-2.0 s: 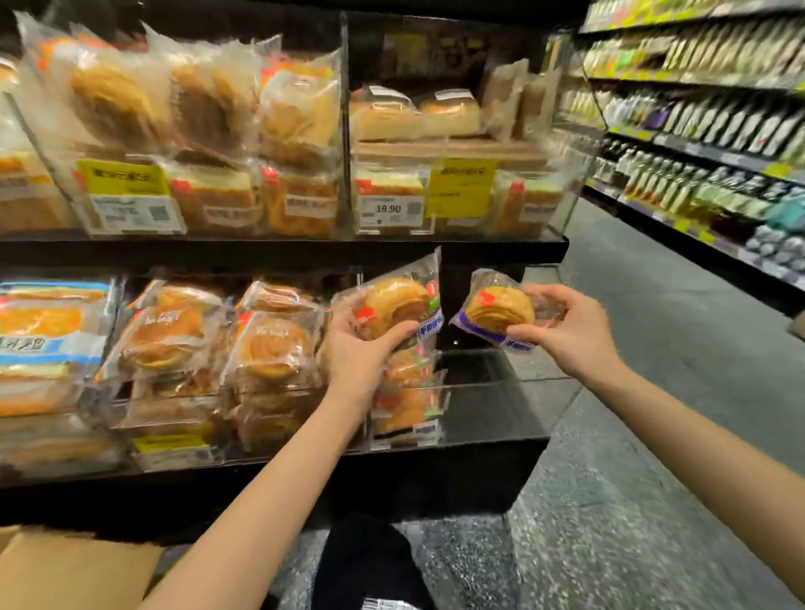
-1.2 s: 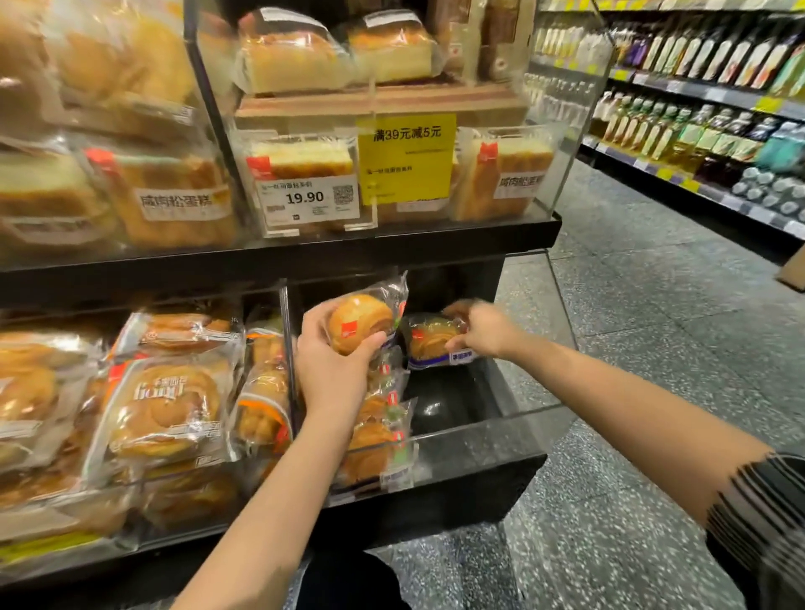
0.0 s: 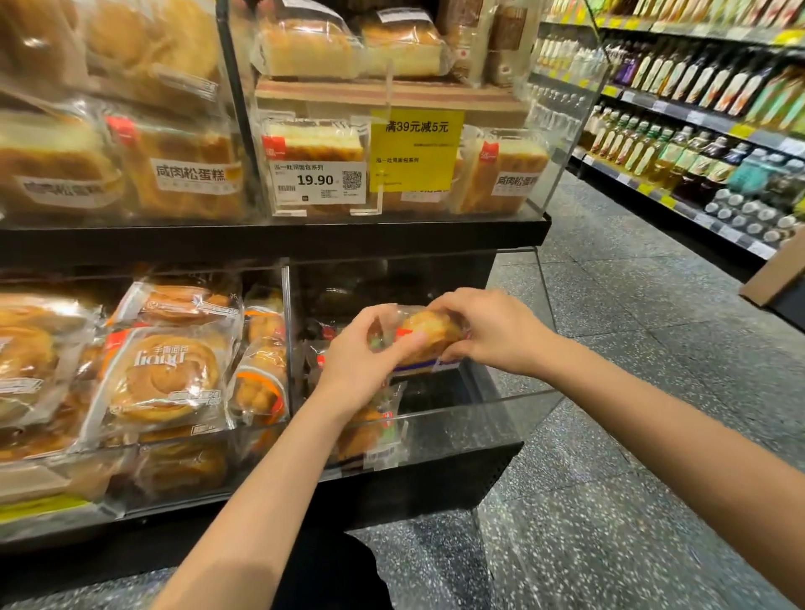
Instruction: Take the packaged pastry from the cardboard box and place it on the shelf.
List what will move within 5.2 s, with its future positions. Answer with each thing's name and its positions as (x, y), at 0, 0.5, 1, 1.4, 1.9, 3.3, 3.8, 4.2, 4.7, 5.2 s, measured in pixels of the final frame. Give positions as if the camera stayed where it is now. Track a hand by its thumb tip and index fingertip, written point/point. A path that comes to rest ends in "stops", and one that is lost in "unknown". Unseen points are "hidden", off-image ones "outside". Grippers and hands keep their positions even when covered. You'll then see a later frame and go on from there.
wrapped round pastry with purple stripe: (425, 335) (420, 358) (413, 361) (421, 359) (391, 414) hidden hidden hidden hidden hidden
left hand: (421, 327)/(406, 308) (389, 369)/(370, 349) (381, 337)/(369, 348) (378, 337)/(382, 325) (230, 397)/(255, 384) outside outside outside outside outside
right hand: (438, 358)/(426, 310) (428, 369)/(427, 336) (418, 360)/(417, 318) (413, 352)/(421, 328) (298, 302)/(298, 319) outside outside outside outside outside

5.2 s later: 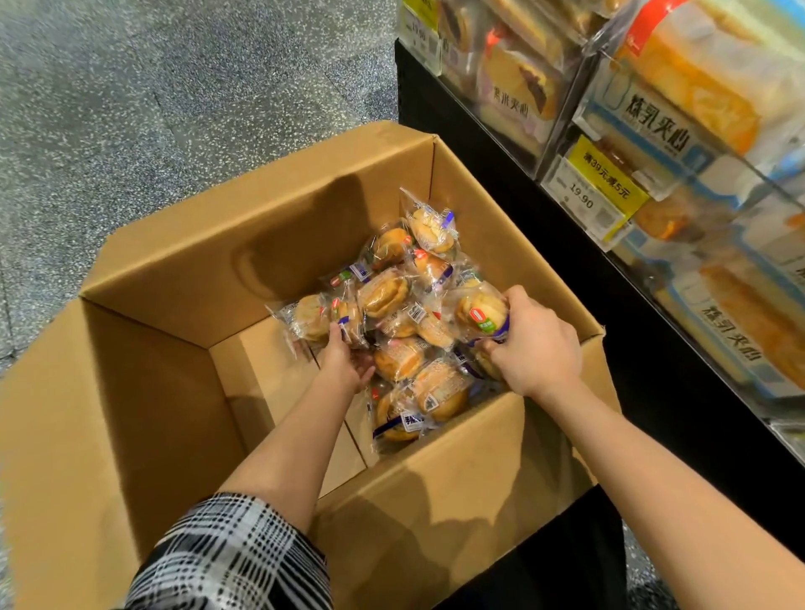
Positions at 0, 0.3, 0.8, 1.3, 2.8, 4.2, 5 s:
wrapped round pastry with purple stripe: (479, 311) (479, 313) (510, 298) outside hidden outside hidden
wrapped round pastry with purple stripe: (346, 314) (344, 316) (371, 301) (657, 441) hidden outside outside
left hand: (336, 318)/(356, 342) (353, 318)/(357, 326) (399, 327)/(372, 307) (659, 472)/(601, 383) unknown
right hand: (480, 332)/(499, 308) (481, 333)/(498, 307) (496, 323)/(508, 301) outside/(773, 440) unknown

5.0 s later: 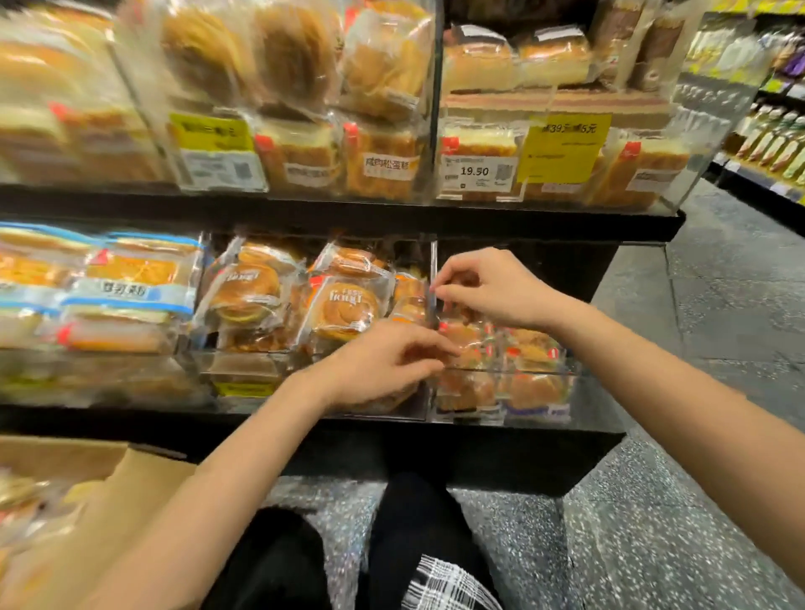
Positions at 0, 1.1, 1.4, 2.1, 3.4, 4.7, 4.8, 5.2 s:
wrapped round pastry with purple stripe: hidden (59, 604) (59, 604) outside outside (28, 454) (79, 427) (318, 320)
wrapped round pastry with purple stripe: hidden outside outside outside outside (19, 547) (94, 511) (312, 386)
left hand: (442, 363)/(462, 349) outside outside outside outside outside/(19, 463) (74, 559)/(111, 456) (316, 423)/(328, 366)
right hand: (435, 292)/(434, 296) (18, 553)/(10, 562) (15, 545)/(30, 539) (32, 537)/(24, 530) (18, 553)/(37, 509) (76, 478)/(83, 422) (130, 453)/(135, 399) (329, 268)/(353, 270)

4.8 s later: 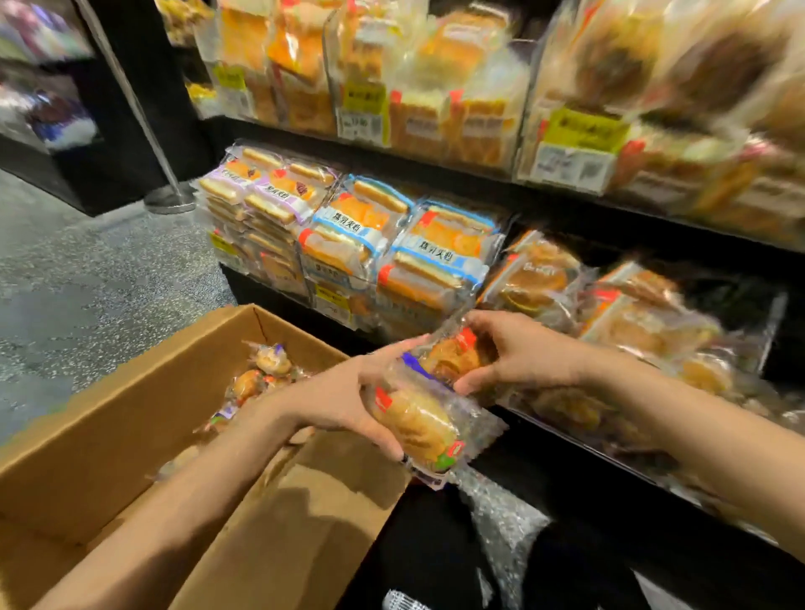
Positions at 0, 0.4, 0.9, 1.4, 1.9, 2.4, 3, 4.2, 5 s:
wrapped round pastry with purple stripe: (450, 357) (790, 361) outside outside outside outside outside outside hidden
wrapped round pastry with purple stripe: (423, 424) (670, 412) outside outside outside outside outside outside hidden
left hand: (398, 451)/(436, 386) (644, 448)/(672, 396) outside outside outside outside outside outside (231, 429)/(238, 424)
right hand: (448, 389)/(456, 347) (758, 301)/(739, 307) outside outside outside outside outside outside (313, 380)/(307, 385)

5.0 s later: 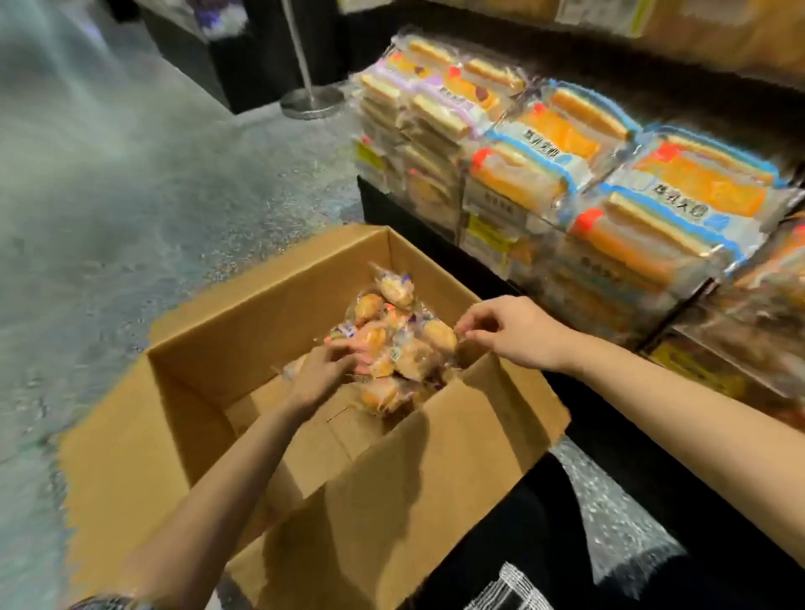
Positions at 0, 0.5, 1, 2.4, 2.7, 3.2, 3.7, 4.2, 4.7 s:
wrapped round pastry with purple stripe: (297, 369) (297, 369) (314, 363) (427, 328) (425, 325) (427, 326) (490, 309) outside outside
wrapped round pastry with purple stripe: (381, 395) (381, 395) (381, 395) (383, 396) (387, 399) (373, 397) (396, 324) (734, 326) outside
left hand: (364, 359)/(372, 356) (308, 395)/(305, 376) (301, 389)/(300, 358) (390, 411)/(381, 391) (385, 421)/(387, 380) (351, 378)/(351, 386) (367, 304)/(394, 299) outside/(722, 285) outside
right hand: (466, 332)/(456, 336) (391, 363)/(390, 365) (394, 357)/(397, 361) (440, 347)/(442, 318) (437, 347)/(439, 319) (426, 346)/(437, 314) (485, 325)/(512, 298) outside outside

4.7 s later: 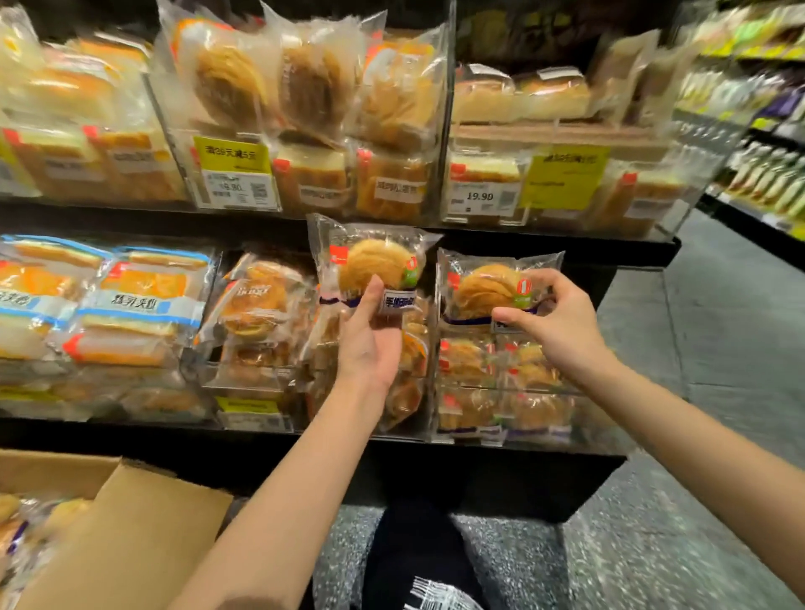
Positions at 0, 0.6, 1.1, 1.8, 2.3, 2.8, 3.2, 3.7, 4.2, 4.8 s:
wrapped round pastry with purple stripe: (492, 291) (473, 299) (474, 308) (473, 306) (472, 305) (472, 305) (472, 305) (472, 305) hidden hidden
wrapped round pastry with purple stripe: (375, 267) (406, 290) (416, 287) (521, 288) (538, 313) (532, 310) (535, 308) (535, 308) hidden hidden
left hand: (383, 273)/(382, 272) (414, 290)/(400, 287) (423, 304)/(404, 286) (493, 326)/(473, 289) (494, 341)/(475, 303) (489, 348)/(467, 331) (488, 345)/(490, 317) (270, 364)/(287, 351) outside/(9, 538) outside
right hand: (488, 310)/(515, 280) (479, 302)/(501, 298) (485, 304)/(516, 282) (524, 312)/(527, 297) (549, 319)/(555, 309) (546, 315)/(570, 309) (531, 306)/(527, 314) (320, 315)/(318, 320) (37, 501)/(38, 506) (18, 519)/(35, 521)

